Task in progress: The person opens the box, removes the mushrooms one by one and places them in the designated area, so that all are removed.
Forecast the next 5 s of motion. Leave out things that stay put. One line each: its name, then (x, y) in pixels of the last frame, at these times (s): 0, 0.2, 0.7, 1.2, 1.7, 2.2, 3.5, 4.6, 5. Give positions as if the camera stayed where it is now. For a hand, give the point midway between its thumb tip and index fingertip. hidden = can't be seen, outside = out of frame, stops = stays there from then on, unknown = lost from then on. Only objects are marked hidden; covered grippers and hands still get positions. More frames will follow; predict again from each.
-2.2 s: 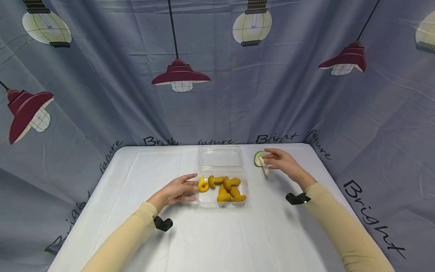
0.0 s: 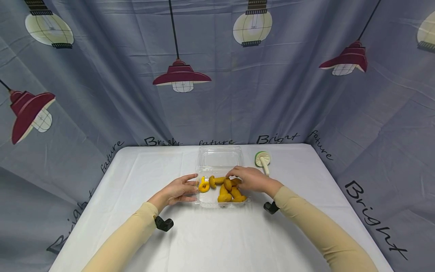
yellow-brown toy mushroom: (232, 183) (232, 183) (231, 184) (231, 184) (229, 181) (231, 176) (260, 152) (282, 158) (282, 162)
right hand: (236, 183) (235, 183) (234, 184) (234, 183) (234, 181) (234, 175) (267, 148) (291, 153) (291, 157)

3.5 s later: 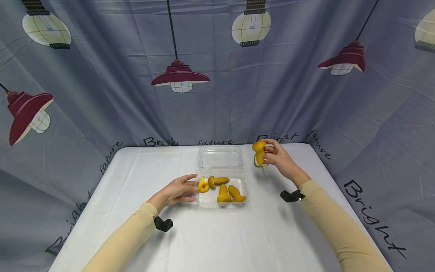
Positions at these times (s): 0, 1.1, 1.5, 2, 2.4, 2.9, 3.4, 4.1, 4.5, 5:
yellow-brown toy mushroom: (259, 152) (281, 157) (281, 162) (280, 164) (280, 164) (280, 164) (281, 165) stops
right hand: (266, 148) (290, 153) (290, 157) (289, 160) (289, 160) (288, 160) (290, 160) (290, 161) (292, 161) (295, 161)

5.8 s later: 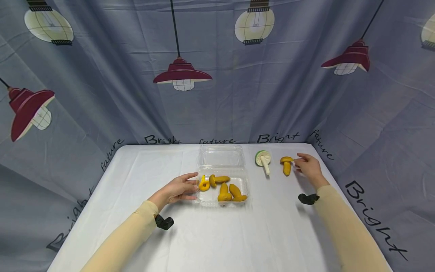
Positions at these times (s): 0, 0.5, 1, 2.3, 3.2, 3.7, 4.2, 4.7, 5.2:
right hand: (302, 157) (292, 153) (271, 149) (226, 167) (220, 179) (219, 179) stops

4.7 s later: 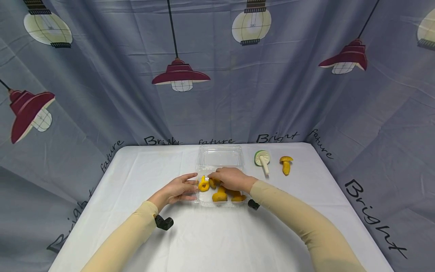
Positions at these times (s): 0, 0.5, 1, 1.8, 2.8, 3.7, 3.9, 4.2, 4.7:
yellow-brown toy mushroom: (215, 182) (214, 182) (216, 176) (227, 161) (251, 151) (277, 148) (284, 148) (294, 149) (304, 153)
right hand: (218, 180) (216, 181) (218, 175) (231, 157) (256, 146) (284, 142) (293, 143) (303, 144) (313, 148)

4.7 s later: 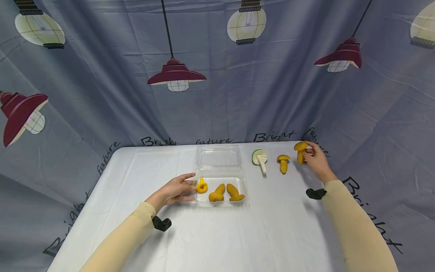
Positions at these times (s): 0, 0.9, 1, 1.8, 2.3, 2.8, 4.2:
yellow-brown toy mushroom: (300, 152) (302, 159) (302, 160) (302, 163) (301, 163) (300, 163) (304, 165)
right hand: (310, 146) (312, 156) (312, 157) (313, 158) (312, 159) (311, 159) (318, 160)

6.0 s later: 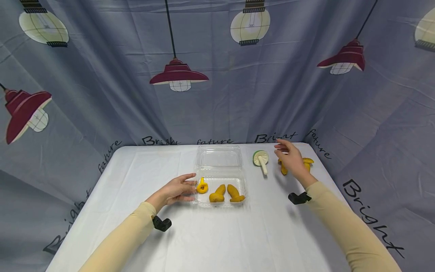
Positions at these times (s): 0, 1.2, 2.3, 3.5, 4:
right hand: (281, 145) (226, 183) (219, 193) stops

